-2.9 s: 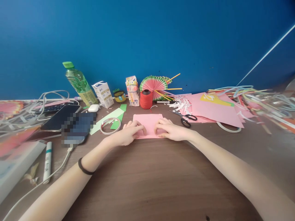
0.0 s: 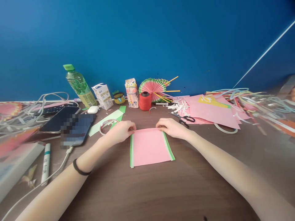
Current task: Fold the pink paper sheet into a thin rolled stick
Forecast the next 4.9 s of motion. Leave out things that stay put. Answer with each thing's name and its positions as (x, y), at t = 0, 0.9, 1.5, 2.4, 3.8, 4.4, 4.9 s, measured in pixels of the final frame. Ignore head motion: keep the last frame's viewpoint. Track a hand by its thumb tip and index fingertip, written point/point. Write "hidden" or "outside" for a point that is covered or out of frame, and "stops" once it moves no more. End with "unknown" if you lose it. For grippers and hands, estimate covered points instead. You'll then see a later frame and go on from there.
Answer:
left hand: (133, 131)/(134, 133) (131, 130)/(131, 132) (131, 130)/(132, 132) (129, 135)/(131, 138) (140, 137)/(146, 130) (137, 131)/(140, 133) (139, 132)/(142, 131)
right hand: (160, 128)/(158, 130) (163, 128)/(160, 131) (163, 127)/(161, 130) (163, 132)/(160, 134) (157, 136)/(149, 129) (155, 130)/(153, 131) (157, 130)/(156, 130)

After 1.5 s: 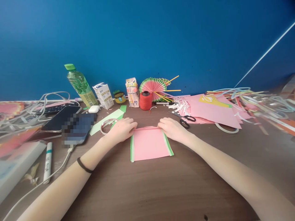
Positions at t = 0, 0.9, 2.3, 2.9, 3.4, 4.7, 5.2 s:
pink paper sheet with green edges: (150, 144) (150, 143) (149, 145) (150, 146) (151, 147) (147, 122) (147, 125)
left hand: (131, 129)/(132, 131) (129, 134)/(132, 137) (140, 136)/(146, 130) (137, 130)/(140, 132) (139, 131)/(143, 130) (136, 126)/(135, 129) (136, 133)/(134, 138)
right hand: (164, 126)/(161, 129) (164, 131)/(161, 133) (158, 135)/(150, 129) (156, 129)/(153, 130) (158, 129)/(157, 129) (160, 126)/(162, 127) (159, 130)/(161, 132)

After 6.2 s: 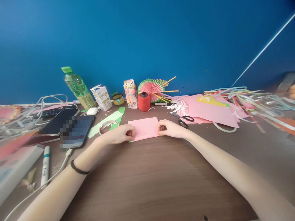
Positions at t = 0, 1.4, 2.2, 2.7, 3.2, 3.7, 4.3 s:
pink paper sheet with green edges: (145, 128) (145, 128) (147, 128) (151, 147) (148, 149) (148, 145) (146, 142)
left hand: (134, 139)/(131, 139) (135, 137)/(140, 140) (137, 127)/(138, 131) (137, 132)/(138, 133) (136, 134)/(136, 136) (134, 132)/(135, 134) (132, 130)/(133, 132)
right hand: (158, 134)/(159, 132) (157, 134)/(149, 138) (155, 125)/(154, 129) (155, 125)/(153, 125) (153, 134)/(152, 134) (154, 131)/(154, 132) (155, 128)/(153, 130)

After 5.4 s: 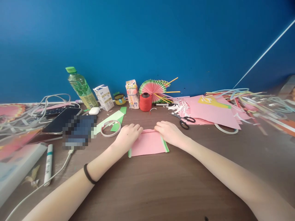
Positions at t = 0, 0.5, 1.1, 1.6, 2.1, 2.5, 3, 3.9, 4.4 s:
pink paper sheet with green edges: (148, 142) (149, 143) (150, 144) (148, 145) (148, 135) (148, 125) (147, 131) stops
left hand: (135, 133)/(137, 135) (134, 139)/(137, 139) (138, 139)/(144, 132) (139, 133)/(142, 135) (139, 125)/(138, 128) (140, 127)/(138, 130) (138, 135)/(138, 137) (138, 139)/(137, 139) (137, 139)/(137, 140)
right hand: (161, 130)/(158, 133) (161, 136)/(156, 134) (154, 133)/(152, 133) (152, 132)/(148, 129) (156, 124)/(154, 125) (157, 127)/(153, 128) (155, 132)/(155, 134) (157, 135)/(157, 134) (158, 135)/(158, 134)

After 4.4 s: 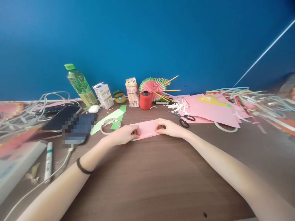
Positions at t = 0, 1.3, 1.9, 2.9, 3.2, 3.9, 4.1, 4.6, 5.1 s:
pink paper sheet with green edges: (147, 129) (147, 129) (147, 129) (148, 129) (148, 127) (148, 125) (147, 124) (149, 131) (148, 135)
left hand: (137, 137)/(137, 138) (136, 136)/(141, 136) (137, 137)/(146, 136) (136, 143)/(143, 135) (135, 131)/(139, 131) (137, 130)/(138, 127) (134, 121)/(135, 122) (135, 121)/(136, 123) (133, 127)/(134, 128)
right hand: (157, 133)/(157, 132) (158, 133)/(154, 134) (155, 133)/(149, 137) (163, 130)/(161, 132) (158, 134)/(162, 133) (162, 128)/(161, 131) (157, 125)/(157, 126) (161, 119)/(157, 119) (159, 124)/(157, 125)

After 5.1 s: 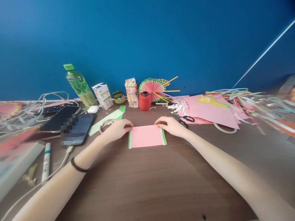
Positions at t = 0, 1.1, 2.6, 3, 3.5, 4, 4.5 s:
left hand: (132, 127)/(133, 129) (131, 130)/(132, 132) (133, 132)/(135, 134) (133, 140)/(134, 141) (135, 139)/(141, 130) (137, 135)/(141, 131) (136, 130)/(138, 129)
right hand: (158, 125)/(156, 126) (159, 127)/(158, 130) (163, 131)/(161, 134) (163, 135)/(161, 137) (160, 138)/(152, 130) (159, 131)/(152, 128) (155, 128)/(151, 127)

